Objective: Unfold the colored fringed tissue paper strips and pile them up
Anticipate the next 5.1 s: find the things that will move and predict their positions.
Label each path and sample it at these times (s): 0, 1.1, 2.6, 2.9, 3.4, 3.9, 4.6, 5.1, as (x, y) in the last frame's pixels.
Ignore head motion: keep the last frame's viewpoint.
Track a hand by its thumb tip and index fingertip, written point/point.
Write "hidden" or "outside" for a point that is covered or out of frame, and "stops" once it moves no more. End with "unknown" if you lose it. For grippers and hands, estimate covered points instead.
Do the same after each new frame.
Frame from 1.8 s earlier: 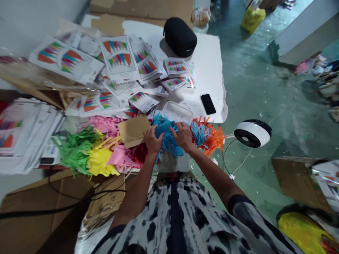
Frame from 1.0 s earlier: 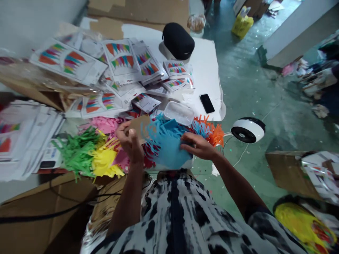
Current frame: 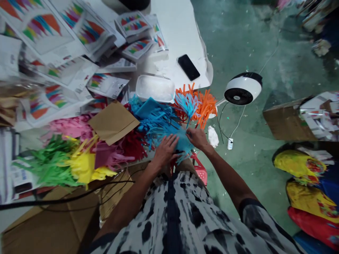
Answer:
left hand: (177, 152)/(179, 138) (169, 150)/(169, 149) (171, 148)/(175, 140) (173, 151)/(179, 143) (175, 154)/(180, 147) (163, 155)/(167, 151) (172, 146)/(175, 142) (175, 147)/(176, 140)
right hand: (187, 134)/(187, 132) (183, 145)/(183, 147) (181, 138)/(184, 138) (195, 132)/(193, 128) (188, 148)/(186, 145) (183, 150)/(180, 147) (182, 145)/(179, 142) (182, 143)/(182, 144)

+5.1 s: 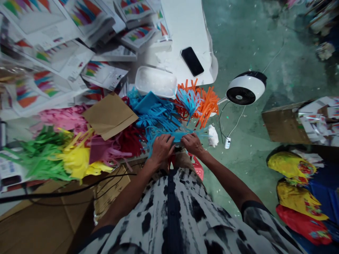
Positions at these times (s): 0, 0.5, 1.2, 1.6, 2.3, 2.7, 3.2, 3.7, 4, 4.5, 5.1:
left hand: (174, 145)/(175, 138) (168, 147)/(169, 145) (167, 140)/(164, 142) (168, 140)/(164, 141) (163, 151)/(169, 145) (174, 147)/(177, 145) (174, 145)/(175, 144) (167, 140)/(165, 141) (167, 138)/(165, 139) (171, 149)/(176, 143) (161, 147)/(165, 141)
right hand: (182, 141)/(182, 142) (182, 143)/(181, 143) (181, 141)/(184, 142) (182, 140)/(184, 142) (189, 149)/(185, 144) (189, 146)/(186, 144) (180, 143)/(178, 143) (183, 140)/(185, 140) (183, 139)/(184, 139) (187, 148)/(181, 142) (189, 145)/(185, 141)

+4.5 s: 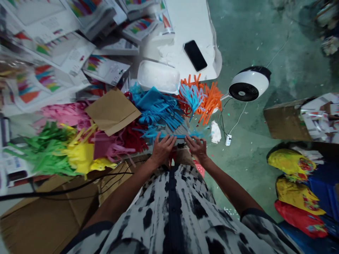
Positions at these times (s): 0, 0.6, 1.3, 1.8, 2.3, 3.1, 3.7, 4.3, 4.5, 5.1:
light blue fringed tissue sheet: (180, 137) (175, 136) (179, 136) (179, 135) (179, 136) (180, 136) (179, 136) (176, 140) (174, 144) (169, 160)
left hand: (173, 145)/(179, 139) (164, 143)/(168, 137) (176, 138)/(176, 137) (176, 137)/(176, 136) (173, 136)/(172, 137) (174, 140)/(178, 137) (175, 140)/(177, 139) (173, 141)/(174, 142) (174, 147)/(175, 144) (165, 161)/(164, 158)
right hand: (189, 144)/(183, 138) (191, 142)/(187, 138) (182, 137)/(181, 137) (182, 136)/(181, 136) (187, 135)/(187, 137) (186, 137)/(182, 136) (185, 137)/(183, 137) (181, 141)/(180, 142) (180, 145)/(179, 144) (168, 158)/(167, 153)

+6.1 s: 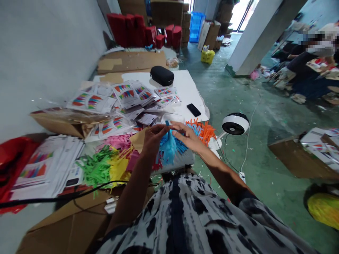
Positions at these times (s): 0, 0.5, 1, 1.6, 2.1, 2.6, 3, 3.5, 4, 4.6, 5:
light blue fringed tissue sheet: (168, 143) (170, 138) (176, 138) (173, 138) (177, 132) (166, 144) (169, 142) (173, 138) (174, 137) (174, 137) (175, 139)
left hand: (170, 128)/(168, 128) (177, 126)/(174, 128) (179, 126)/(175, 128) (173, 126)/(172, 129) (179, 120)/(178, 122) (166, 130)/(165, 132) (169, 129)/(168, 132) (172, 127)/(171, 130) (173, 126)/(173, 129) stops
right hand: (171, 133)/(168, 128) (184, 132)/(182, 128) (178, 120)/(177, 123) (175, 122)/(175, 122) (181, 112)/(179, 114) (178, 120)/(178, 120) (209, 111)/(207, 110) (181, 122)/(181, 124) (180, 121)/(179, 121) (176, 118)/(173, 118) (177, 125)/(177, 125)

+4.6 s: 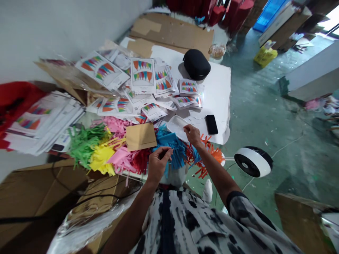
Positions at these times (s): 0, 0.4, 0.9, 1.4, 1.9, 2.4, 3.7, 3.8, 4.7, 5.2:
light blue fringed tissue sheet: (167, 164) (168, 167) (171, 164) (169, 167) (171, 163) (173, 161) (176, 157) (176, 157) (176, 162) (166, 185)
left hand: (173, 150)/(172, 150) (174, 152)/(173, 153) (178, 151)/(176, 151) (174, 152)/(173, 153) (176, 150)/(175, 151) (179, 149)/(178, 149) (181, 149)/(180, 149) (182, 149)/(181, 149) (180, 155)/(179, 155) (172, 176)/(171, 181)
right hand: (185, 129)/(183, 127) (184, 136)/(184, 135) (188, 131)/(187, 133) (184, 136)/(184, 136) (185, 133)/(184, 133) (187, 134)/(185, 133) (180, 147)/(180, 145) (181, 147)/(181, 144) (181, 154)/(182, 153) (179, 169)/(180, 170)

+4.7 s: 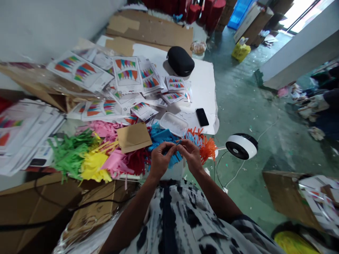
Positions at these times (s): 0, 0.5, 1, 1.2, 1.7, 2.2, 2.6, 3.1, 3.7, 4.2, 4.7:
light blue fringed tissue sheet: (174, 154) (167, 179) (195, 143) (194, 139) (192, 142) stops
brown cardboard piece: (133, 138) (133, 138) (133, 138) (133, 138) (133, 138) (141, 112) (145, 115) stops
pink fringed tissue bundle: (117, 162) (117, 162) (117, 162) (117, 162) (111, 163) (110, 162) (110, 160) (108, 157) (108, 146) (108, 143) (108, 150)
dark red fringed tissue sheet: (138, 161) (138, 161) (138, 161) (138, 161) (138, 161) (138, 161) (138, 161) (138, 161) (130, 156) (131, 155) (135, 156)
left hand: (177, 146)/(176, 147) (172, 169)/(171, 174) (172, 171)/(173, 170) (157, 161)/(158, 162) (122, 167)/(124, 165) (110, 170)/(114, 168) (114, 164)/(111, 158) (102, 159)/(104, 154) (112, 158)/(102, 144) (112, 157)/(105, 143) (132, 159)/(136, 157)
right hand: (178, 145)/(178, 144) (177, 161)/(178, 162) (198, 151)/(196, 146) (188, 153)/(185, 149) (145, 140)/(147, 139) (151, 119)/(155, 121) (139, 141)/(136, 141) (134, 160)/(131, 159) (138, 147)/(135, 145) (140, 148)/(140, 149) (142, 156)/(141, 157)

